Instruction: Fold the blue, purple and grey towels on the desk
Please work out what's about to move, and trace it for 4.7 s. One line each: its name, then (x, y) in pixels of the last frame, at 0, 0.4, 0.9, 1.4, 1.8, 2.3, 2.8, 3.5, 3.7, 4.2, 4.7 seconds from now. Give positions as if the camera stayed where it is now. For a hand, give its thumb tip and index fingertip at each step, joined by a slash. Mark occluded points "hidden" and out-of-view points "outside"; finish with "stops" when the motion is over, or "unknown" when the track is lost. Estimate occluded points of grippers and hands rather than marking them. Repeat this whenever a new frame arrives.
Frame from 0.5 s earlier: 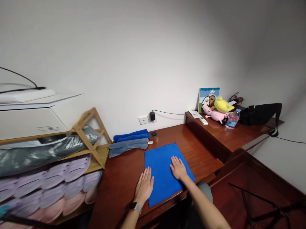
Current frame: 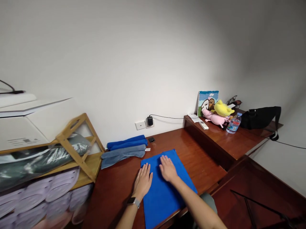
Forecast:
bright blue square towel: (164, 186) (164, 186) (164, 186) (165, 181) (180, 166) (183, 146) (183, 142) stops
long grey-blue towel with lettering: (123, 155) (123, 155) (123, 155) (123, 155) (123, 155) (123, 155) (123, 155) (123, 155) (122, 157) (121, 163) (132, 183)
left hand: (151, 174)/(150, 165) (152, 172)/(148, 165) (147, 166)/(145, 161) (119, 192)/(118, 183) (117, 192)/(117, 184) (116, 195)/(117, 187) (116, 196)/(117, 187) (117, 196)/(119, 186) (117, 197)/(119, 187) (116, 198)/(118, 187) (117, 194)/(120, 192)
right hand: (161, 166)/(160, 158) (168, 156)/(169, 151) (178, 179)/(176, 172) (155, 183)/(158, 173) (172, 167)/(174, 160) (177, 147)/(178, 143) (178, 144)/(180, 140) (141, 173)/(138, 169) (127, 165)/(125, 158) (121, 172)/(123, 168) (125, 194)/(129, 193)

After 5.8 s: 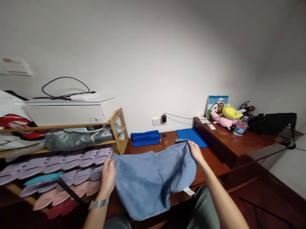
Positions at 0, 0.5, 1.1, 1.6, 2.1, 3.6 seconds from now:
long grey-blue towel with lettering: (153, 178) (159, 179) (163, 175) stops
right hand: (188, 141)/(188, 148) (202, 156)/(202, 159) (195, 155)/(194, 152) (195, 157)/(196, 152) (138, 174)/(139, 166) (194, 155)/(195, 151)

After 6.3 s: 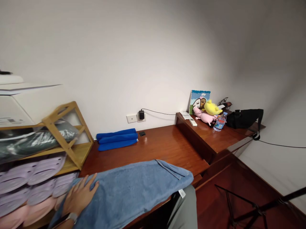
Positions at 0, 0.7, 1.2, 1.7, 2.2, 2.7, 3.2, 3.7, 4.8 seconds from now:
long grey-blue towel with lettering: (131, 191) (131, 191) (132, 194) (135, 186) (140, 183) (138, 182) stops
left hand: (94, 184)/(93, 175) (91, 185)/(91, 178) (93, 193)/(93, 182) (96, 187)/(96, 179) (97, 183)/(100, 173) (98, 182)/(98, 172) (95, 186)/(93, 176) (99, 179)/(98, 171) (105, 178)/(101, 170)

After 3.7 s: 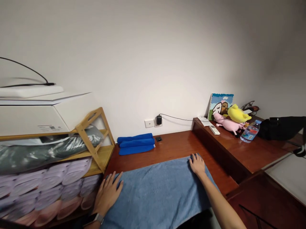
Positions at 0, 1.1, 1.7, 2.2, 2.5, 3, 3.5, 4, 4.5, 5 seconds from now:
left hand: (120, 183)/(120, 174) (125, 182)/(122, 173) (126, 181)/(123, 172) (118, 211)/(117, 195) (118, 210)/(116, 195) (112, 225)/(112, 207) (115, 227)/(113, 208) outside/(122, 214) outside/(117, 212) (123, 209)/(119, 194)
right hand: (190, 159)/(192, 154) (174, 159)/(176, 154) (192, 155)/(196, 150) (147, 193)/(148, 181) (186, 176)/(186, 168) (178, 187)/(177, 176) (175, 186)/(175, 175) (151, 214)/(152, 197) (207, 185)/(208, 176) (195, 178)/(197, 169)

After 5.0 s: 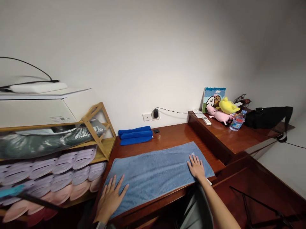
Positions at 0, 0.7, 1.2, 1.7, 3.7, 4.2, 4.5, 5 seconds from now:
left hand: (126, 187)/(122, 177) (129, 166)/(125, 159) (129, 166)/(124, 159) (128, 166)/(124, 159) (126, 168)/(125, 162) (119, 204)/(123, 198) (116, 208)/(121, 199) (122, 171)/(122, 165)
right hand: (188, 162)/(190, 156) (160, 155)/(160, 150) (182, 148)/(183, 145) (181, 144)/(184, 140) (193, 147)/(196, 143) (192, 166)/(192, 159) (193, 164)/(195, 157) (152, 166)/(152, 159)

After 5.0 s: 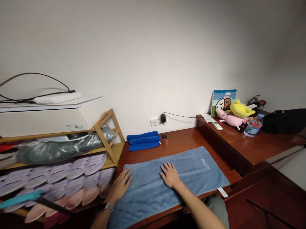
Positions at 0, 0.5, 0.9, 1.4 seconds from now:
right hand: (161, 173)/(161, 165) (160, 165)/(162, 158) (163, 163)/(165, 156) (176, 157)/(177, 151)

